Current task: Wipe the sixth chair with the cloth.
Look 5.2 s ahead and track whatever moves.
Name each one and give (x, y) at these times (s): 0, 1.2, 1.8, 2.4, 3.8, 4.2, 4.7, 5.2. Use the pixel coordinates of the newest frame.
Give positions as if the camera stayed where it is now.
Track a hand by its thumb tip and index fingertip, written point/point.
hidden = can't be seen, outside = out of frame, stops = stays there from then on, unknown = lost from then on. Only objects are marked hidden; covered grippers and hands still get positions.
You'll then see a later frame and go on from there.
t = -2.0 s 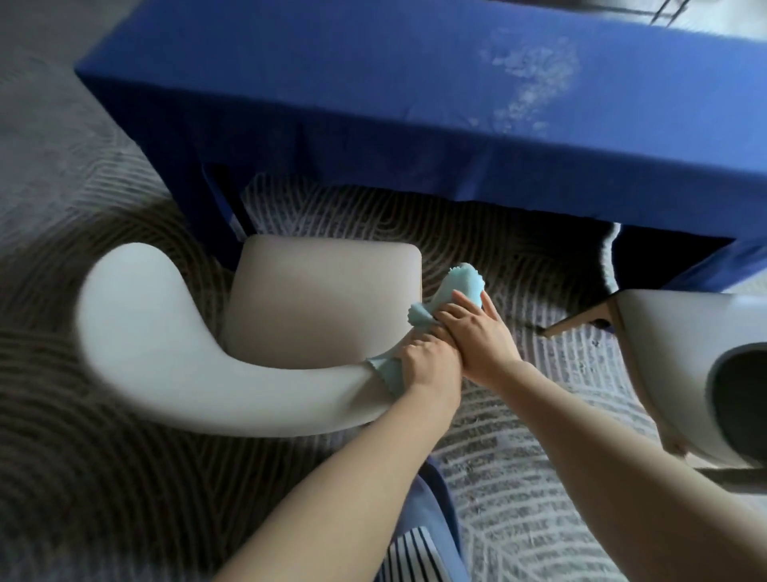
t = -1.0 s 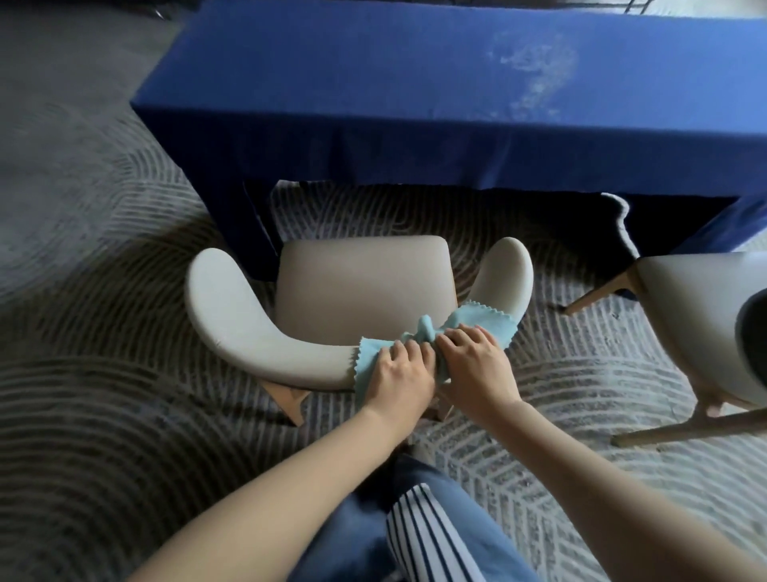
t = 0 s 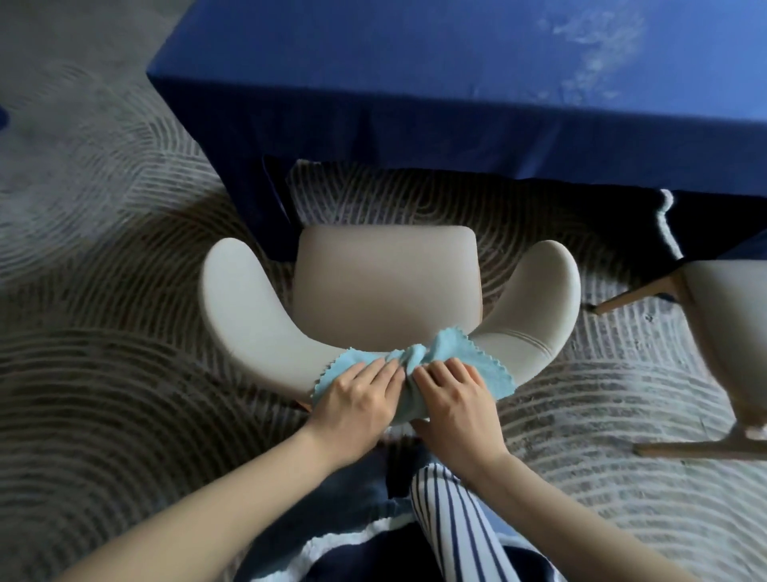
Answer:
light blue cloth: (413, 370) (230, 296) (231, 269) (236, 284) (424, 370) (496, 369) (534, 336) (550, 283)
left hand: (387, 388)/(399, 372) (206, 292)/(230, 289) (220, 262)/(235, 260) (207, 285)/(226, 280) (424, 409)/(409, 378) (509, 439)/(487, 401) (556, 343)/(540, 328) (571, 298)/(562, 279)
right hand: (414, 420)/(416, 385) (200, 359)/(219, 325) (220, 285)/(239, 258) (223, 319)/(236, 278) (424, 421)/(422, 390) (509, 387)/(505, 361) (556, 355)/(550, 325) (578, 304)/(556, 274)

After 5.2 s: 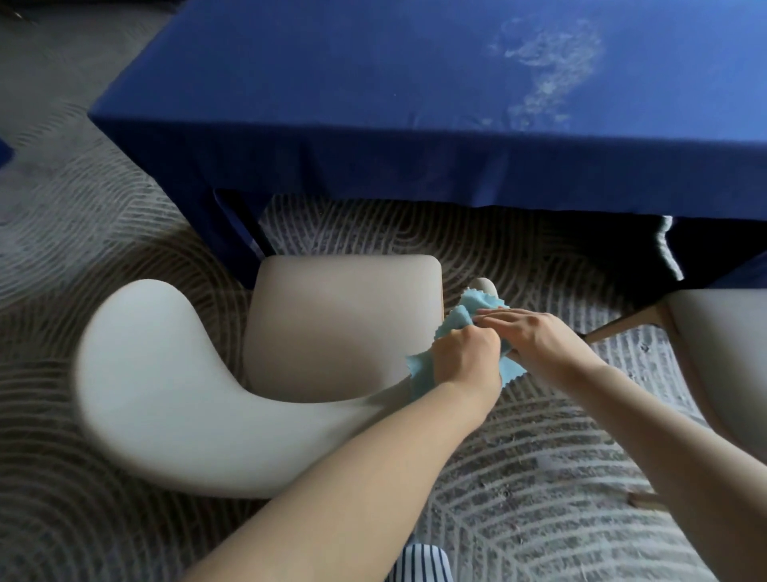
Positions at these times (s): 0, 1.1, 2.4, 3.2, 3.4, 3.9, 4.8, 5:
light blue cloth: (467, 334) (462, 327) (373, 427) (231, 458) (194, 455) (113, 411) (106, 338) (117, 327)
left hand: (485, 354)/(479, 330) (490, 314)/(468, 283) (346, 472)/(372, 416) (194, 483)/(226, 462) (147, 471)/(185, 458) (67, 398)/(109, 398) (77, 323)/(116, 327) (90, 325)/(123, 310)
right hand: (503, 356)/(474, 323) (489, 317)/(472, 283) (350, 474)/(380, 405) (233, 498)/(239, 458) (200, 490)/(204, 457) (115, 447)/(126, 421) (88, 396)/(97, 367) (99, 358)/(110, 337)

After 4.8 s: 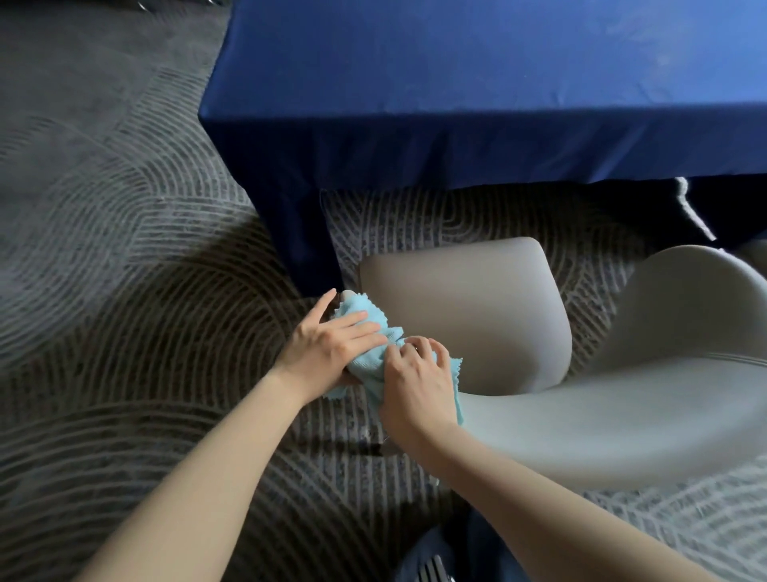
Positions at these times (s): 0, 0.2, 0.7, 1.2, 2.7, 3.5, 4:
light blue cloth: (381, 353) (368, 341) (354, 326) (369, 337) (577, 442) (739, 379) (741, 329)
left hand: (353, 341)/(374, 340) (322, 344)/(361, 323) (335, 322)/(367, 287) (346, 332)/(376, 308) (577, 516)/(599, 489) outside outside/(754, 341)
right hand: (381, 417)/(391, 384) (373, 376)/(374, 352) (357, 339)/(365, 309) (370, 365)/(377, 321) (617, 491)/(608, 441) outside/(745, 364) outside/(737, 320)

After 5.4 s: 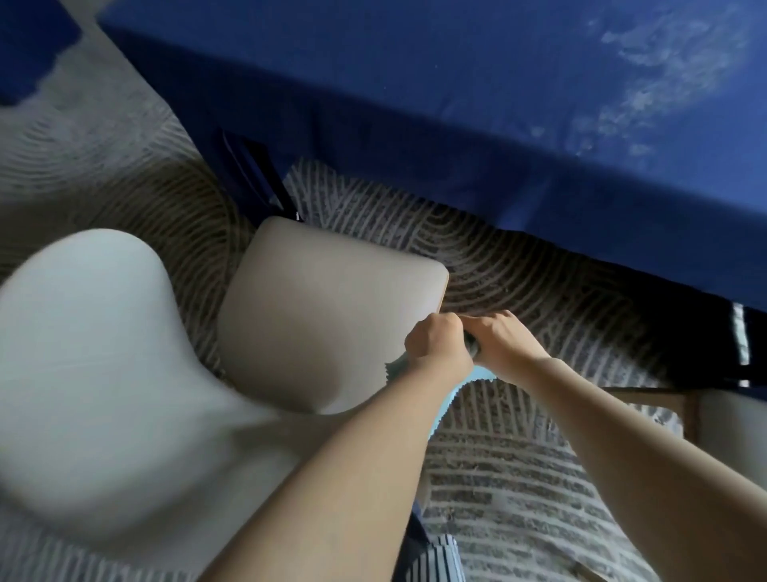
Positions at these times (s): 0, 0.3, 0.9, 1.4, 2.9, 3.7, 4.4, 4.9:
light blue cloth: (455, 372) (440, 370) (390, 394) (314, 464) (4, 391) (22, 283) (65, 246) outside
left hand: (449, 349)/(447, 333) (450, 358)/(446, 337) (395, 441)/(403, 409) outside/(278, 567) outside/(2, 403) outside/(23, 282) (52, 214)/(73, 210) outside
right hand: (465, 342)/(458, 334) (454, 353)/(447, 333) (407, 431)/(400, 398) (319, 516)/(320, 475) (9, 412)/(30, 380) (16, 300)/(36, 285) (76, 225)/(77, 211) (1, 186)/outside

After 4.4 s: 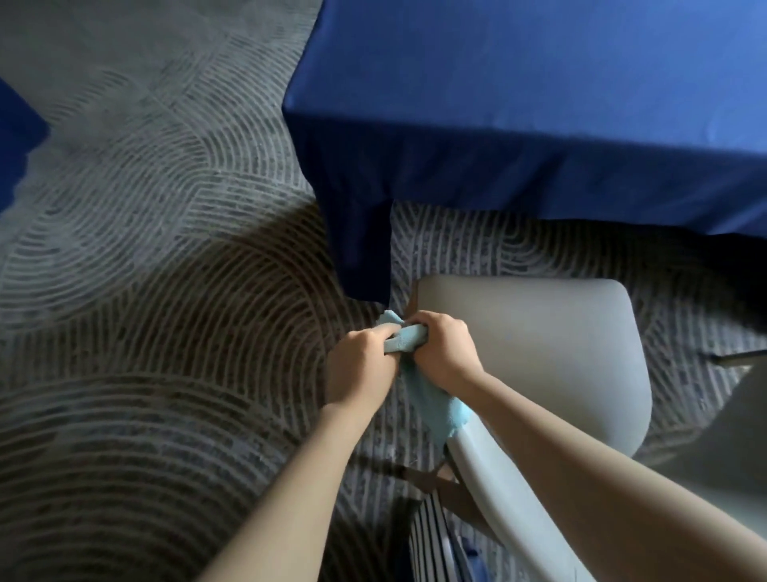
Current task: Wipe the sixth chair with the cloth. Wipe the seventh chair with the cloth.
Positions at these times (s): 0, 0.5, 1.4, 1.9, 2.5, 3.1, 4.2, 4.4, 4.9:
light blue cloth: (419, 372) (495, 378) hidden hidden hidden outside outside outside outside
left hand: (398, 339)/(407, 328) (455, 330)/(472, 301) unknown
right hand: (421, 344)/(400, 327) (483, 324)/(464, 298) unknown

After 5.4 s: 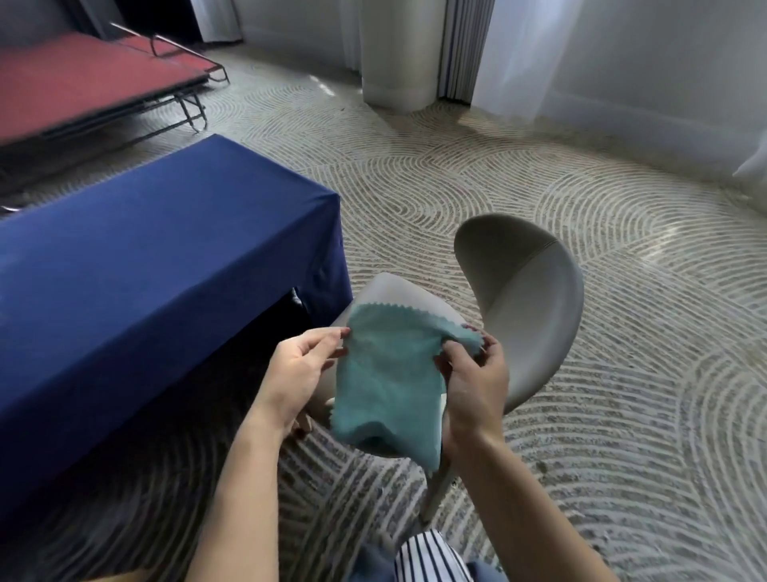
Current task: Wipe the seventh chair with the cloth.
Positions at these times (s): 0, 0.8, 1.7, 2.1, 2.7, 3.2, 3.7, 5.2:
light blue cloth: (393, 379) (403, 412) (425, 407) (501, 389) (541, 340) (545, 274) (523, 245) (487, 242)
left hand: (337, 334)/(354, 330) (387, 420)/(401, 385) (404, 424)/(400, 425) (490, 398)/(475, 404) (549, 345)/(526, 351) (558, 274)/(548, 293) (537, 243)/(533, 262) (493, 228)/(475, 229)
right hand: (443, 341)/(457, 328) (414, 375)/(440, 354) (446, 425)/(432, 406) (516, 403)/(496, 386) (555, 346)/(535, 326) (561, 270)/(540, 264) (539, 236)/(515, 243) (489, 227)/(471, 227)

